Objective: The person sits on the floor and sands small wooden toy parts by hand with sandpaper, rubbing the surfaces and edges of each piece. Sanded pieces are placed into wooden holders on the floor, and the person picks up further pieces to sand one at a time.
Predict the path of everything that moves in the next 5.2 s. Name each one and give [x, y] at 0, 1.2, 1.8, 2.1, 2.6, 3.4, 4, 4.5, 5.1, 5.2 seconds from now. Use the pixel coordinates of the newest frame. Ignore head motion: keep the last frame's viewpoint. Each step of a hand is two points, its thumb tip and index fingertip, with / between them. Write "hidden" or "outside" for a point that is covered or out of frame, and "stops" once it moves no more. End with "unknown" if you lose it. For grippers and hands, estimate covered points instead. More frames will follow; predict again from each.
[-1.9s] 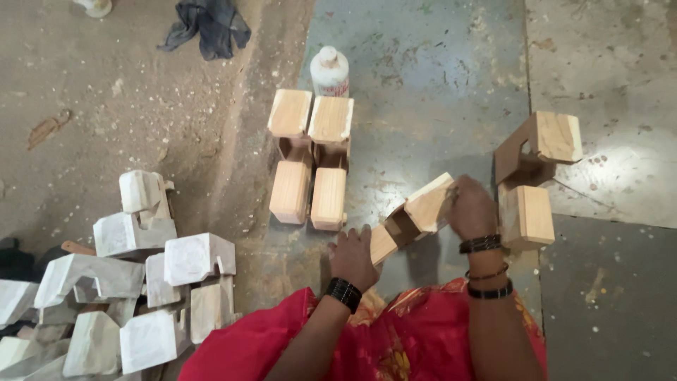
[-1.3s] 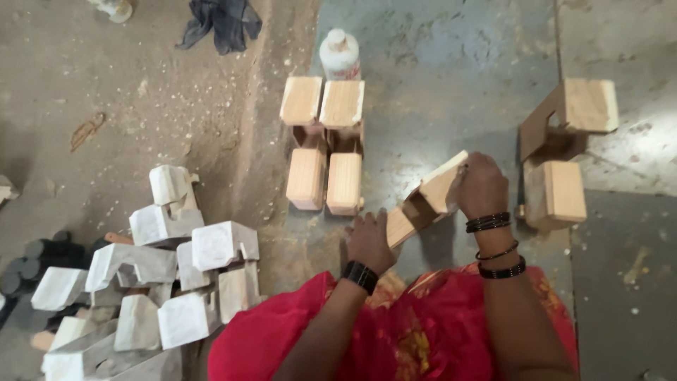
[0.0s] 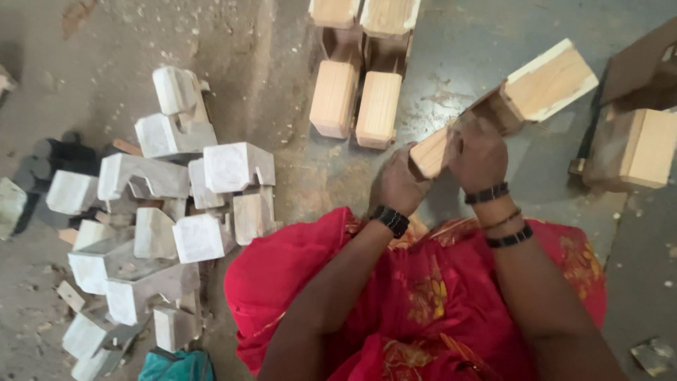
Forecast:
wooden toy truck body: [489, 112] [504, 110] [504, 105] [493, 103] [495, 100] [497, 105] [494, 102] [487, 111] [483, 107] [486, 112]
small piece of sandpaper: [455, 131] [437, 158] [470, 135] [490, 121] [458, 135] [440, 143] [483, 117] [452, 138] [422, 159] [418, 162]
left hand: [429, 180]/[412, 147] [433, 167]/[422, 145] [437, 168]/[424, 142] [439, 176]/[423, 148] [439, 175]/[418, 143] [420, 139]/[421, 136] [442, 163]/[407, 129] [430, 165]/[412, 145] [430, 181]/[410, 153] [427, 172]/[411, 144]
right hand: [445, 143]/[449, 142] [448, 158]/[450, 154] [455, 147]/[460, 145] [477, 117]/[478, 114] [458, 139]/[454, 126] [443, 146]/[438, 137] [474, 124]/[475, 119] [440, 150]/[443, 148] [449, 142]/[451, 139] [436, 153]/[439, 151]

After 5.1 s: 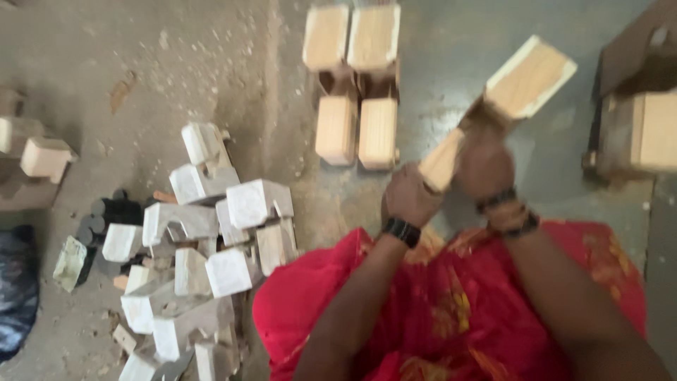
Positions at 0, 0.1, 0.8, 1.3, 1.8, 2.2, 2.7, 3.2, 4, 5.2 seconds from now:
wooden toy truck body: [483, 114] [487, 119] [488, 116] [462, 106] [455, 102] [457, 101] [466, 107] [474, 113] [475, 113] [479, 119]
small piece of sandpaper: [431, 172] [427, 175] [453, 152] [478, 130] [441, 141] [431, 138] [427, 150] [434, 140] [425, 147] hidden
left hand: [443, 193]/[419, 168] [438, 185]/[418, 160] [445, 184]/[420, 158] [434, 161]/[399, 150] [417, 157]/[399, 146] [429, 168]/[395, 139] [434, 172]/[403, 130] [445, 179]/[414, 130] [441, 175]/[408, 136] [448, 186]/[435, 129]
right hand: [455, 152]/[457, 149] [444, 165]/[447, 163] [448, 156]/[454, 155] [465, 129]/[463, 123] [446, 137]/[449, 135] [438, 145]/[435, 140] [435, 156]/[433, 150] [440, 150]/[438, 143] [433, 151]/[430, 146] [463, 153]/[452, 153]

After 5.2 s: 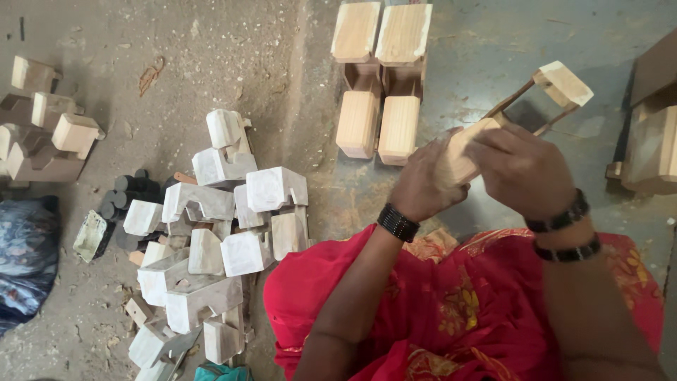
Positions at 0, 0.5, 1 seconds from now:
wooden toy truck body: [502, 122] [490, 137] [473, 149]
left hand: [466, 187]/[457, 129] [433, 200]/[414, 153] [428, 207]/[414, 168]
right hand: [484, 154]/[473, 152] [585, 106]/[583, 98] [516, 121]/[523, 124]

